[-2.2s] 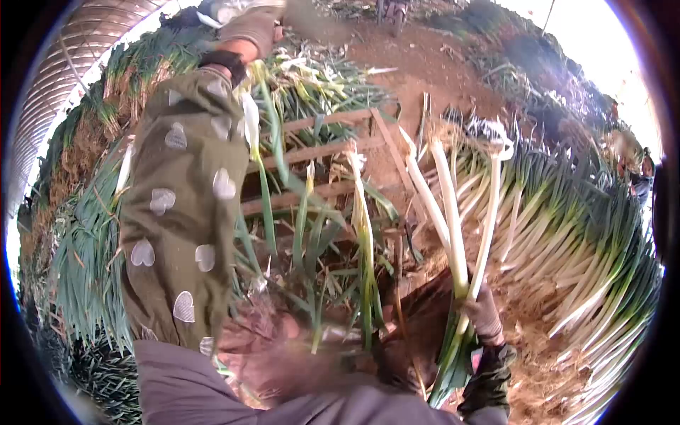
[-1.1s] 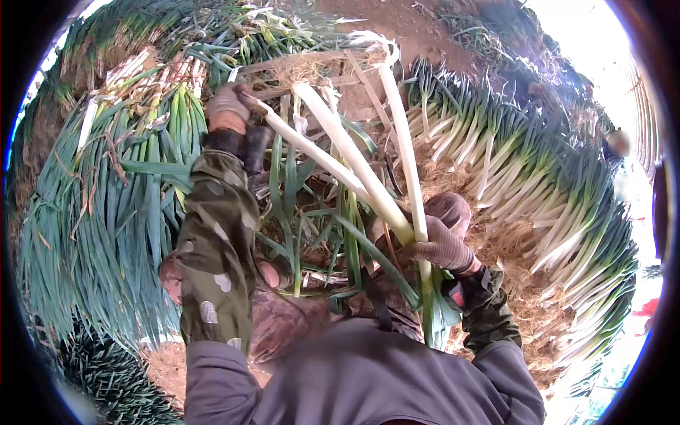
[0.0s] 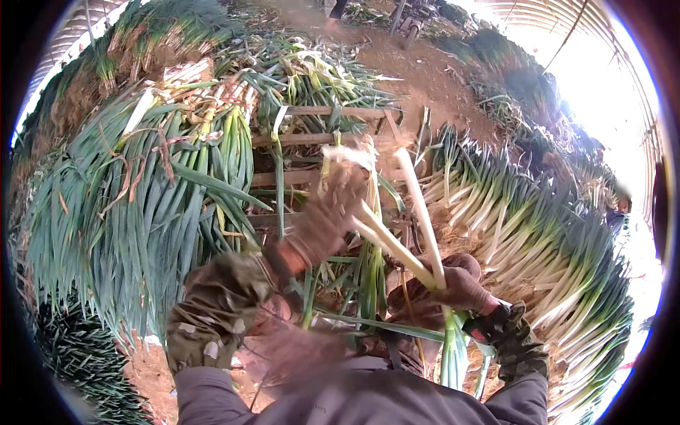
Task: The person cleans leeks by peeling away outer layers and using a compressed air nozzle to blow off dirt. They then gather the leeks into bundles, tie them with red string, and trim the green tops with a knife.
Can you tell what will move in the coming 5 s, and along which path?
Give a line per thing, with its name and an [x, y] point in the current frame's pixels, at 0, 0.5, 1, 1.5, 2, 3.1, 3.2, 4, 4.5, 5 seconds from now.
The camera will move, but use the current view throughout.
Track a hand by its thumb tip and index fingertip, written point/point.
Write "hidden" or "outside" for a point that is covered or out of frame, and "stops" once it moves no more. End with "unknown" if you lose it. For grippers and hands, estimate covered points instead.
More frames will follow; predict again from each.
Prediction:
bunch of three peeled leeks: [430, 276] [405, 298] [382, 274] [314, 123] [323, 211] [338, 213] [340, 211] [365, 196] [361, 213] [349, 222]
left hand: [344, 219]/[356, 182] [352, 244]/[379, 236] [348, 233]/[348, 223] [305, 182]/[290, 172] [347, 247]/[343, 254] [339, 195]/[323, 197] [335, 194]/[328, 196] [351, 226]/[345, 226] [332, 201]/[307, 182] [334, 243]/[339, 244]
right hand: [429, 301]/[423, 269] [407, 325]/[391, 288] [403, 300]/[397, 255] [462, 262]/[467, 241] [353, 266]/[351, 260] [352, 299]/[346, 288] [354, 297]/[347, 287] [379, 287]/[365, 278] [372, 288]/[363, 279] [372, 290]/[361, 281]

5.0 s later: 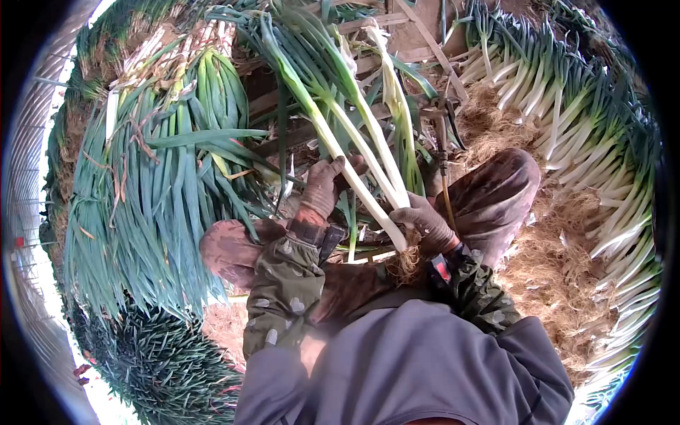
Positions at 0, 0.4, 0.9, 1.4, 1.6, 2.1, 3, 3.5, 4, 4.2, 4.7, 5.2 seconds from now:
bunch of three peeled leeks: [342, 133] [341, 140] [335, 138] [357, 150] [419, 160] hidden [647, 264] stops
thin peeled leek: hidden hidden hidden hidden hidden hidden hidden hidden [538, 258] [538, 258] [527, 246] [641, 260]
left hand: [342, 158]/[352, 157] [356, 154]/[339, 148] [355, 151]/[349, 160] [320, 142]/[342, 150] [321, 88]/[341, 90] [613, 147]/[594, 90] [345, 158]/[339, 157] [358, 166]/[355, 170] [402, 171]/[398, 171] [468, 193]/[463, 186] [434, 169]/[429, 164] [548, 290]/[574, 240]
right hand: [394, 214]/[383, 200] [385, 229]/[379, 200] [375, 238]/[374, 196] [389, 245]/[384, 208] [457, 218]/[455, 186] [635, 281]/[643, 285] [633, 231]/[635, 241] [610, 237]/[612, 239] [551, 281]/[551, 280] [541, 271]/[540, 271] [502, 250]/[504, 250] [641, 240]/[638, 225]

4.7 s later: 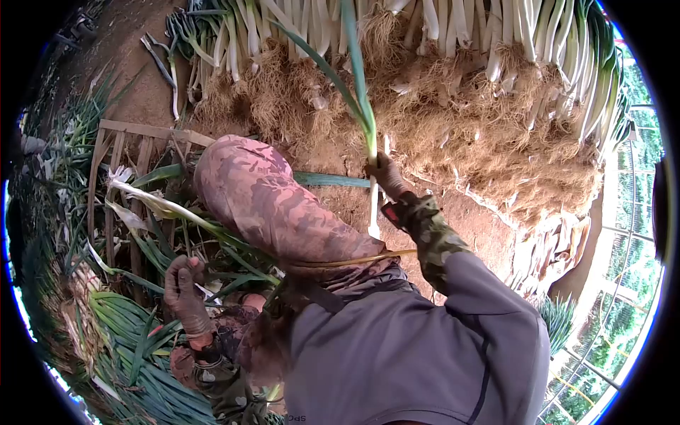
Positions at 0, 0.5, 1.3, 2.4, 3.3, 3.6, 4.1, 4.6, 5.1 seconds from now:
thin peeled leek: [371, 143] [389, 14] outside hidden hidden hidden hidden hidden hidden
single leek with loose skin: [186, 215] [186, 215] [186, 215] [186, 215] [151, 257] [141, 265] [132, 193] [111, 261] [138, 231]
left hand: [182, 267]/[185, 258] [377, 215]/[340, 129] [296, 305]/[290, 298] [91, 292]/[92, 285] [105, 266]/[107, 265] [90, 263]/[90, 261] [63, 306]/[64, 301] [82, 276]/[87, 264] [122, 274]/[124, 259]
right hand: [366, 166]/[369, 163] outside unknown

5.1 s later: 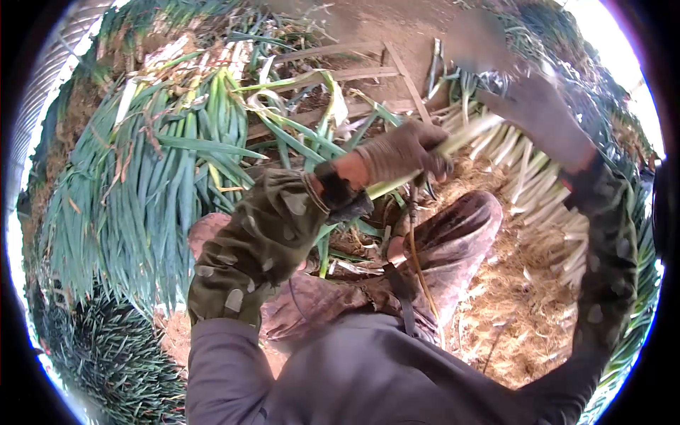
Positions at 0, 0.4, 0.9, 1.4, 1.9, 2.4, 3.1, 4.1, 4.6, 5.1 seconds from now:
handful of stripped leek leaves: [297, 119] [297, 119] [351, 102] [344, 5] hidden hidden hidden hidden hidden hidden
bundle of unpeeled leeks: hidden hidden hidden hidden [224, 127] [224, 127] [220, 131] [286, 121] [268, 123] [279, 130]
left hand: [444, 158]/[441, 154] [300, 129]/[274, 126] [372, 138]/[352, 133] [329, 5]/outside [216, 186]/[193, 159] [163, 186]/[154, 164] [175, 219]/[167, 191] [224, 209]/[221, 192] [225, 194]/[215, 166] [266, 167]/[251, 134]
right hand: [517, 102]/[489, 89] [621, 242]/[629, 233] [591, 283]/[601, 281] [412, 195]/[437, 164] [404, 196]/[422, 163] [319, 170]/[323, 149] [216, 160]/[220, 164] [324, 225]/[322, 227] [314, 131]/[317, 137] [326, 196]/[330, 198]

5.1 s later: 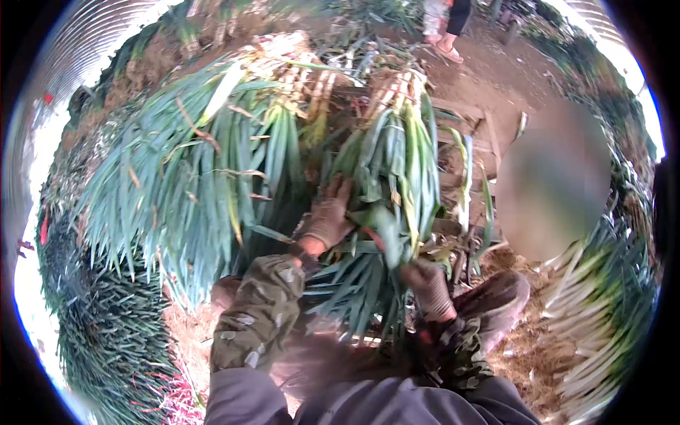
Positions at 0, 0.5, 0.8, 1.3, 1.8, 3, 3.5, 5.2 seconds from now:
bundle of unpeeled leeks: [382, 191] [390, 193] [387, 209] stops
long knife: hidden hidden hidden [231, 333] [231, 333] [200, 396] [357, 271] [431, 234]
left hand: [351, 216]/[348, 178] [352, 216]/[345, 178] [318, 266]/[301, 237] [297, 373]/[294, 373] [286, 324]/[286, 324] [228, 391]/[229, 393] [308, 364]/[306, 352] [407, 339]/[401, 321]
right hand: [404, 270]/[405, 272] [425, 221]/[431, 221] [425, 230]/[425, 230] [438, 248]/[430, 229] [424, 256]/[422, 242] [418, 240]/[413, 234] [425, 236]/[422, 235] [463, 273]/[451, 275]

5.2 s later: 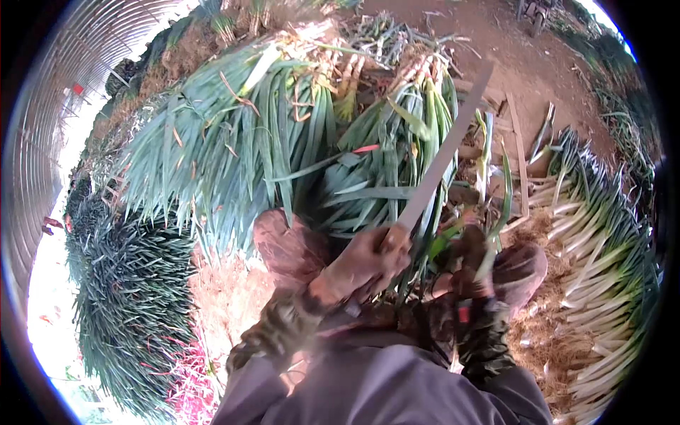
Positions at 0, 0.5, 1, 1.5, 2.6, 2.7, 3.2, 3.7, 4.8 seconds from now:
long knife: [436, 170] [173, 296] [267, 301] [267, 301] [267, 301] [267, 301] [265, 298] [219, 315] [402, 94]
red string: [367, 149] [555, 62] [377, 134] [348, 214] hidden hidden hidden hidden hidden
left hand: [409, 264]/[406, 251] [224, 312]/[217, 311] [244, 307]/[245, 304] [310, 255]/[314, 246] [273, 336]/[263, 339] [283, 322]/[272, 326] [295, 295]/[291, 305] [216, 318]/[210, 316] [400, 165]/[385, 126]
right hand: [475, 227]/[464, 230] [598, 68]/[587, 56] [389, 81]/[381, 97] [362, 180]/[357, 174] [402, 178]/[396, 163] [402, 182]/[396, 174] [404, 199]/[401, 184] [275, 280]/[269, 245] [428, 136]/[431, 142]

